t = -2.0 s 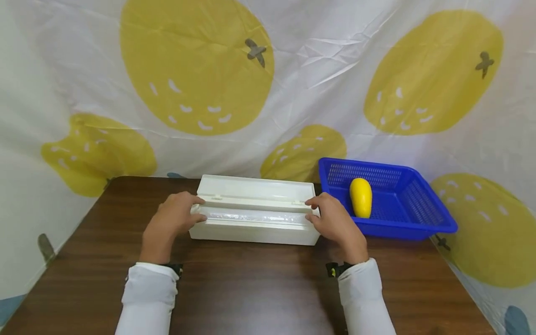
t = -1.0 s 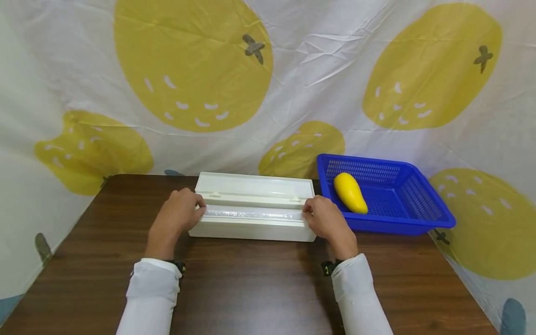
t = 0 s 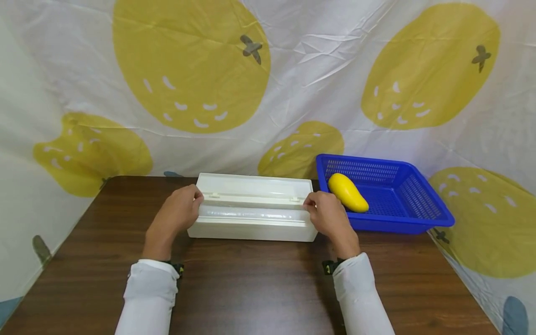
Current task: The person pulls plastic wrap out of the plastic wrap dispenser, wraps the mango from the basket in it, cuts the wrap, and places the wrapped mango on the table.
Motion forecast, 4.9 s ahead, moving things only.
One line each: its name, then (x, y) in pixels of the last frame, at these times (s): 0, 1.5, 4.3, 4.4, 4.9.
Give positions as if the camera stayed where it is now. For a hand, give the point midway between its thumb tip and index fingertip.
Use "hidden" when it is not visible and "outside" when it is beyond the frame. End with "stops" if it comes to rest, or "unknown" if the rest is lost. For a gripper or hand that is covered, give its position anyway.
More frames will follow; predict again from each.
clear plastic wrap sheet: (253, 208) (254, 199) (257, 189) stops
left hand: (202, 197) (199, 185) (180, 168) (179, 168) (175, 169)
right hand: (297, 204) (304, 189) (329, 172) (329, 172) (333, 173)

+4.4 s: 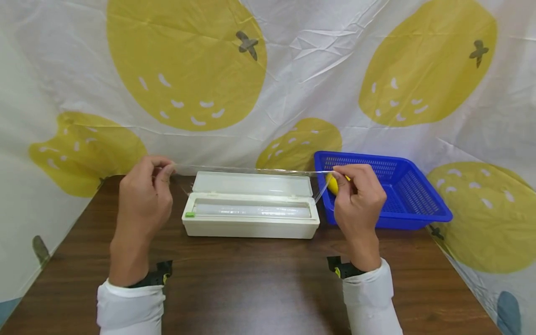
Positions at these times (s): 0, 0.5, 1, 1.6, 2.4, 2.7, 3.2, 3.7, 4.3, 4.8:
clear plastic wrap sheet: (253, 186) (253, 186) (253, 187) (252, 188) (253, 191) (252, 193) (259, 211) (262, 248) (251, 281) (249, 280)
left hand: (176, 165) (171, 166) (168, 167) (166, 168) (158, 173) unknown
right hand: (326, 168) (330, 169) (333, 170) (339, 171) (349, 173) (348, 179) (351, 195) (349, 244) (316, 308) (308, 311)

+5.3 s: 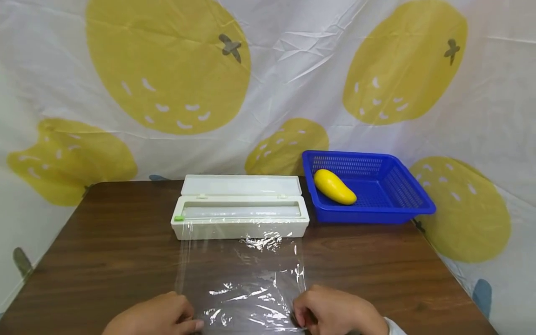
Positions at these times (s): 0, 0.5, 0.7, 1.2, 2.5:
left hand: (193, 322) (184, 323) (183, 325) (181, 326) unknown

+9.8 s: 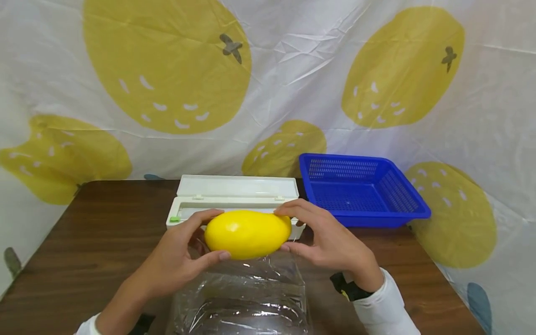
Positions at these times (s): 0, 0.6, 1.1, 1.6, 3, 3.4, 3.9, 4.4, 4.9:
yellow mango: (248, 234) (249, 247) (241, 256) (239, 264) (245, 265) stops
clear plastic wrap sheet: (240, 291) (240, 291) (240, 291) (240, 291) (240, 291) (243, 295) (242, 295) (234, 285) (231, 283)
left hand: (227, 230) (229, 240) (224, 248) (223, 254) (239, 259) stops
right hand: (272, 228) (269, 241) (259, 249) (255, 255) (290, 302) (298, 307) (295, 288) (267, 242) (245, 238)

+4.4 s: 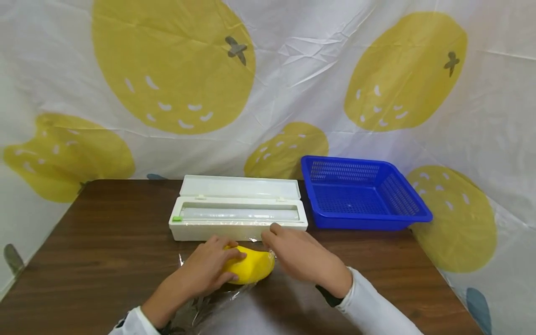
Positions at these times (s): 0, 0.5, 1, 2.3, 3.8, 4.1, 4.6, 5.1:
yellow mango: (247, 265) (247, 266) (245, 266) (234, 263) stops
clear plastic wrap sheet: (235, 285) (233, 283) (231, 285) (215, 288) (229, 272) (240, 270) stops
left hand: (240, 260) (240, 261) (239, 261) (204, 288) (208, 281) (227, 254) (241, 239) (239, 240)
right hand: (269, 243) (246, 238) (245, 242) (245, 257) stops

